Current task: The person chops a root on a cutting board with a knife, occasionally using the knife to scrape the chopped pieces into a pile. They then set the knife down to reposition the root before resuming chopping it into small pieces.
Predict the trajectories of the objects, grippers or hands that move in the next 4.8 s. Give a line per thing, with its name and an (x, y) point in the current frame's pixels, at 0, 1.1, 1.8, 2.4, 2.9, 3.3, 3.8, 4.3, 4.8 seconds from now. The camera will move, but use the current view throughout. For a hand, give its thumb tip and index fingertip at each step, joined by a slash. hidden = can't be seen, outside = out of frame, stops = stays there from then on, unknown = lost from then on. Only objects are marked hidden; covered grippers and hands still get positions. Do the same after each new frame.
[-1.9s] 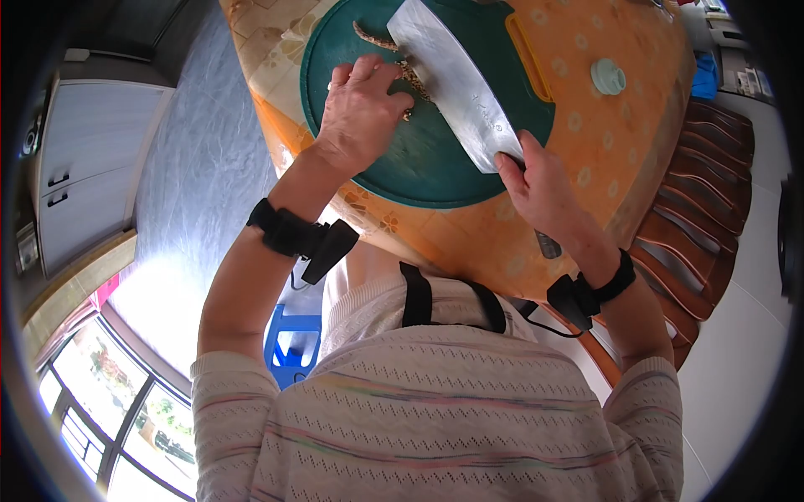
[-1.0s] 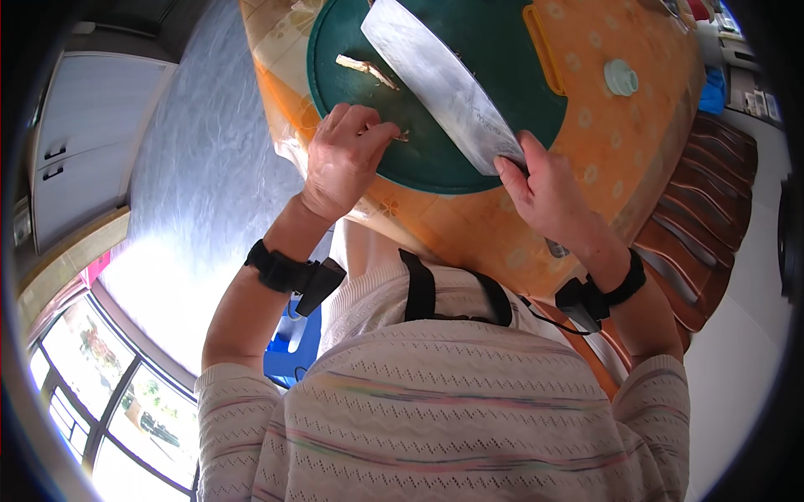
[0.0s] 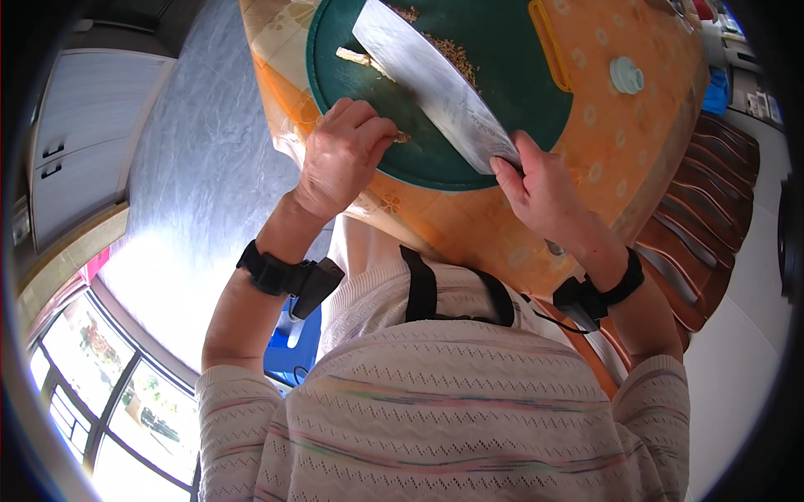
steel cleaver: (436, 85) (391, 104) (379, 100) (374, 107) (370, 108) (361, 120) (367, 109) (380, 121) (367, 100)
left hand: (385, 140)/(390, 132) (401, 147)/(404, 136) (396, 144)/(402, 134) (397, 145)/(403, 134) (396, 148)/(403, 133) (394, 150)/(401, 134) (399, 145)/(408, 135) (407, 150)/(420, 133) (409, 144)/(418, 137)
right hand: (494, 161)/(510, 159) (475, 159)/(492, 153) (471, 148)/(485, 143) (467, 151)/(481, 147) (469, 153)/(475, 146) (462, 173)/(466, 163) (465, 163)/(470, 154) (482, 169)/(481, 158) (468, 152)/(467, 143)

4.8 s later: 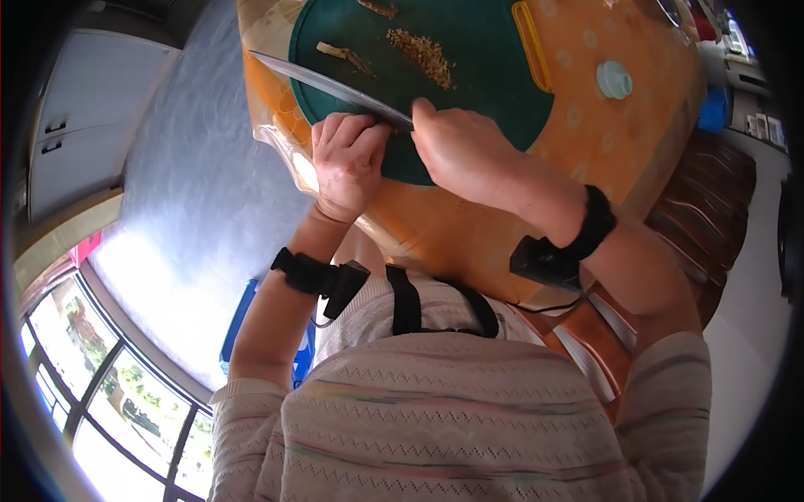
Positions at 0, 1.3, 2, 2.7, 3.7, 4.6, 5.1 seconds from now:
steel cleaver: (339, 90) (344, 100) (373, 124) (351, 95) (355, 90) (357, 102) (390, 132)
left hand: (380, 136)/(388, 129) (365, 138)/(371, 127) (365, 32)/(360, 18) (360, 132)/(366, 122) (376, 135)/(377, 127) (337, 106)/(339, 97) (361, 35)/(356, 30)
right hand: (436, 144)/(436, 135) (438, 149)/(440, 137) (435, 160)/(439, 150) (433, 138)/(443, 132) (433, 135)/(449, 131) (437, 142)/(445, 134) (444, 166)/(441, 150)

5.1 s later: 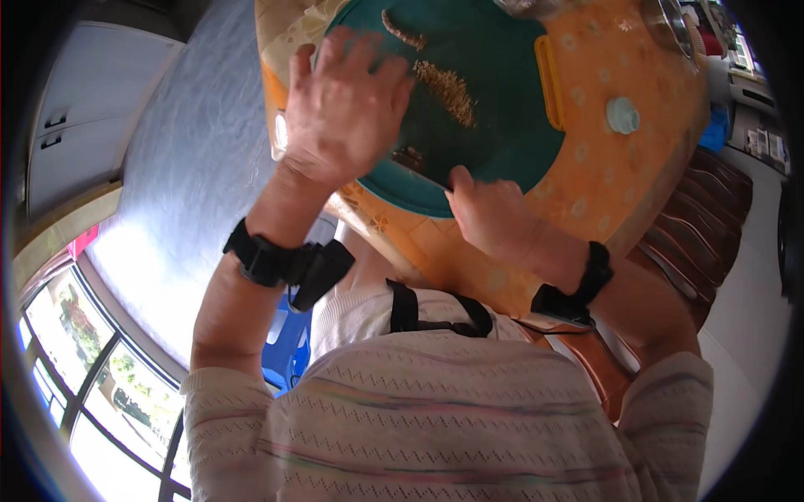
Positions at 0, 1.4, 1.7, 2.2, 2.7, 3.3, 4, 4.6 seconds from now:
steel cleaver: (412, 169) (364, 124) (378, 112) (431, 109) (469, 118) (460, 127) stops
thin root sliver: (385, 94) (385, 94) (385, 94) (385, 94) (385, 94) (385, 94) (394, 103) (381, 75)
left hand: (395, 78)/(387, 68) (395, 173)/(405, 167) (395, 173)/(404, 167) (387, 159)/(392, 152) (407, 136)/(418, 134) (388, 132)/(407, 124) (377, 88)/(394, 78) (402, 156)/(417, 146)
right hand: (460, 205)/(460, 190) (442, 176)/(453, 173) (449, 174)/(465, 169) (483, 180)/(499, 179) (502, 191)/(515, 189) (495, 201)/(510, 204) stops

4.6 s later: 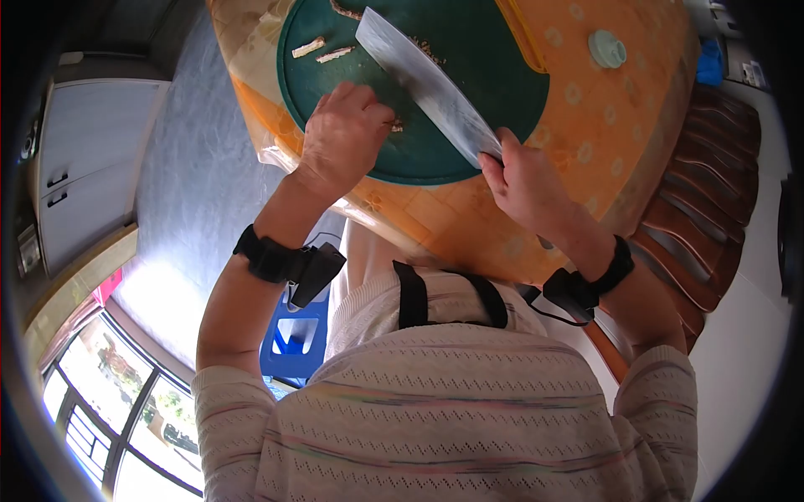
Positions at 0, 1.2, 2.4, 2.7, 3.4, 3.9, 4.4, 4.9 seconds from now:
steel cleaver: (430, 85) (397, 100) (369, 116) (360, 105) (363, 101) (356, 112) (381, 105) (364, 115)
left hand: (377, 130)/(389, 115) (393, 126)/(391, 121) (390, 133)/(391, 122) stops
right hand: (483, 156)/(497, 157) (481, 166)/(478, 153) (467, 170)/(454, 145) (457, 159)/(448, 141) (458, 156)/(456, 148) (452, 164)/(454, 158) (467, 169)/(454, 144) (467, 173)/(448, 146)

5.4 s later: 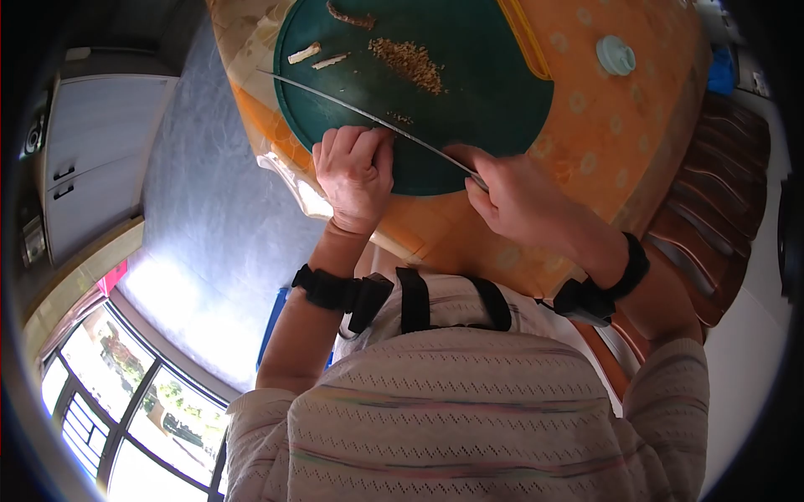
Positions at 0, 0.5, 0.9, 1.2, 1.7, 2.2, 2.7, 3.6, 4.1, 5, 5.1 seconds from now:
steel cleaver: (371, 117) (364, 115) (361, 121) (372, 116) (361, 120) (354, 120) (372, 109) (360, 114) (351, 121) (396, 133) (389, 134)
right hand: (469, 182)/(456, 159) (458, 180)/(443, 155) (462, 183)/(447, 161) (458, 178)/(446, 154) (463, 181)/(445, 158) (462, 183)/(456, 174) (463, 176)/(450, 158) (461, 180)/(447, 159) (453, 183)/(446, 167) (461, 183)/(452, 167) (466, 188)/(454, 170)

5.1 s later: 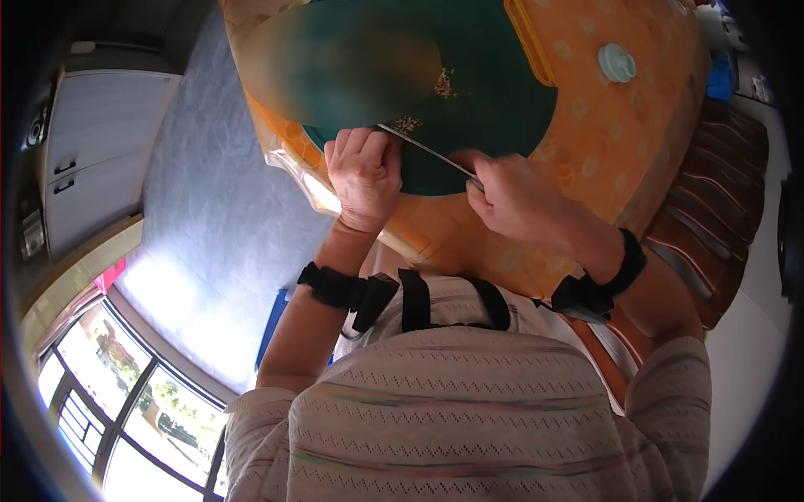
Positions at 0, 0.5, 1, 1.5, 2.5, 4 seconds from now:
steel cleaver: (400, 134) (379, 135) (413, 131) (376, 118) (374, 109) (371, 116)
right hand: (473, 187)/(461, 170) (465, 185)/(454, 166) (460, 172)/(443, 150) (470, 187)/(456, 171) (460, 170)/(469, 165) (451, 172)/(456, 164)

